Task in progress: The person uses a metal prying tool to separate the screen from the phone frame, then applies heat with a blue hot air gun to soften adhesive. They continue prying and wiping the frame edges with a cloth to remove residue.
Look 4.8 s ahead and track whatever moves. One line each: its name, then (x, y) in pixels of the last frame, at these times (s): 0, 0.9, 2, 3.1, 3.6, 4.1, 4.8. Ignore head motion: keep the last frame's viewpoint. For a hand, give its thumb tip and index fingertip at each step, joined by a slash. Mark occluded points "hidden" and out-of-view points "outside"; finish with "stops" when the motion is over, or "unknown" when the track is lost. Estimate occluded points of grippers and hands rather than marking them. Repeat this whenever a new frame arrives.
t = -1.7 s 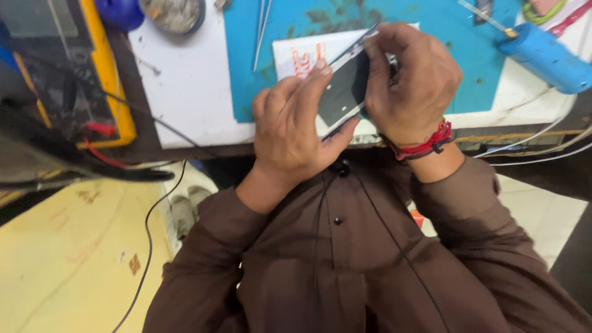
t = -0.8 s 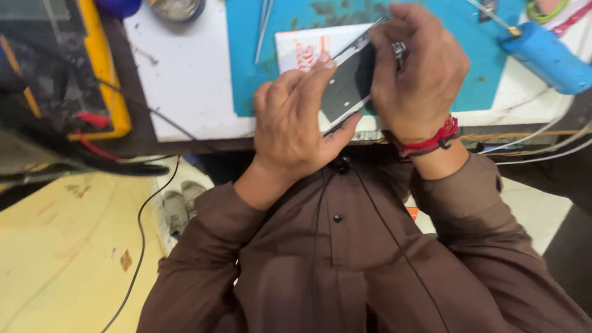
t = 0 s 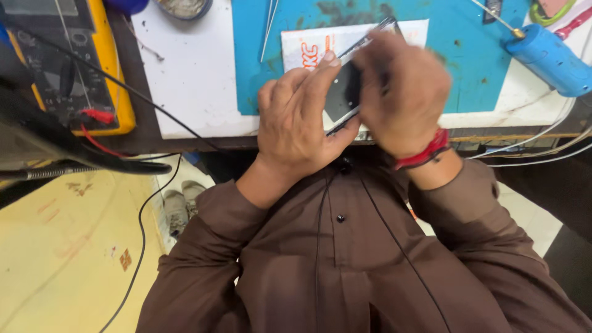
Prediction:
phone frame with black and silver plate: (350, 81) (349, 80) (355, 81) (357, 86) (363, 101) stops
left hand: (352, 117)/(331, 62) (352, 117)/(330, 60) (356, 117)/(331, 63) (350, 116)/(298, 68) (353, 128)/(328, 50) unknown
right hand: (377, 47)/(386, 26) (360, 58)/(367, 34) (371, 54)/(378, 31) (340, 67)/(339, 50) (465, 70)/(493, 60) (427, 81)/(455, 65) (370, 118)/(378, 91)

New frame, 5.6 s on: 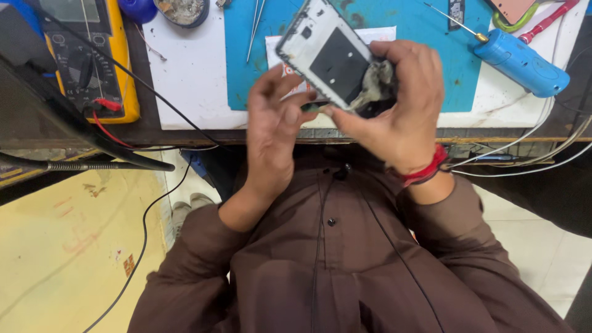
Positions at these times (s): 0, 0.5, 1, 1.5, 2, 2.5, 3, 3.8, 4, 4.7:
phone frame with black and silver plate: (337, 61) (292, 79) (318, 89) (294, 75) (277, 74) (302, 87) (296, 88) (342, 119) (342, 129) (345, 140)
crumpled grey cloth: (372, 88) (361, 116) (372, 57) (355, 95) (355, 130) (386, 122) (372, 137) (398, 76) (388, 80) (391, 94)
left hand: (292, 110)/(283, 79) (288, 66)/(302, 68) (325, 90)/(326, 78) (289, 73)/(292, 61) (271, 60)/(283, 57) (287, 62)/(315, 62) (291, 74)/(307, 85) (307, 98)/(372, 100) (310, 91)/(375, 119) (320, 105)/(374, 128)
right hand: (327, 105)/(374, 54) (346, 122)/(359, 98) (356, 69)/(366, 69) (343, 86)/(350, 84) (341, 123)/(347, 121) (387, 119)/(391, 111) (375, 133)/(376, 128) (390, 82)/(396, 68) (373, 87)/(377, 79) (369, 92)/(374, 83)

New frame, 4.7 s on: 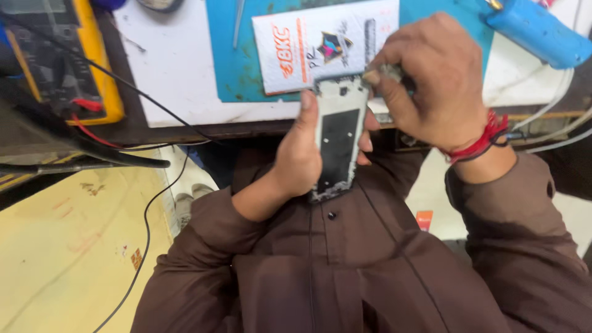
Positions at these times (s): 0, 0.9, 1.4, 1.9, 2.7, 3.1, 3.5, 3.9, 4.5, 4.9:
phone frame with black and silver plate: (338, 137) (317, 75) (305, 38) (305, 40) (311, 41) (303, 46) (305, 50) (300, 51) (304, 53) (295, 53)
crumpled grey cloth: (388, 76) (428, 35) (386, 31) (403, 44) (431, 66) (390, 34) (342, 22) (274, 2) (330, 37) (262, 11)
right hand: (363, 74)/(368, 63) (414, 43)/(442, 19) (373, 33)/(383, 32) outside (411, 63)/(418, 52) (379, 36)/(387, 31) (336, 26)/(335, 14) (276, 2)/outside (330, 35)/(330, 28) (271, 9)/(277, 5)

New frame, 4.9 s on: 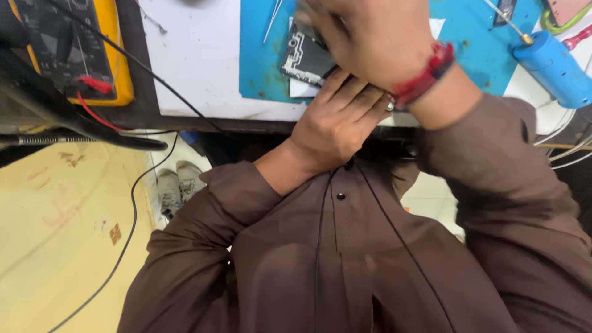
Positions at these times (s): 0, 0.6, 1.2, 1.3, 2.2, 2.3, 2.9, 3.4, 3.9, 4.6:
phone frame with black and silver plate: (331, 63) (337, 62) (347, 59) (346, 61) (341, 59) (346, 61) (345, 58) (342, 63) (350, 59) (349, 61)
crumpled grey cloth: (319, 20) (359, 45) (413, 54) (420, 62) (357, 26) (417, 53) (501, 48) stops
blue rotary tool with metal rod: (558, 69) (558, 69) (558, 69) (558, 69) (558, 69) (558, 69) (558, 69) (560, 58) (458, 120) (426, 119)
left hand: (385, 117)/(388, 95) (386, 118)/(388, 100) (386, 113)/(389, 91) (386, 115)/(389, 93) (386, 112)/(390, 90) (384, 113)/(387, 90) (382, 114)/(386, 87) (314, 96)/(304, 5) (338, 107)/(286, 47) (334, 113)/(289, 57)
right hand: (316, 19)/(322, 16) (347, 48)/(362, 34) (405, 59)/(409, 55) (417, 65)/(420, 59) (339, 31)/(353, 28) (396, 55)/(412, 53) (527, 80)/(538, 63) (538, 96)/(573, 57) (431, 135)/(457, 111) (406, 125)/(435, 106)

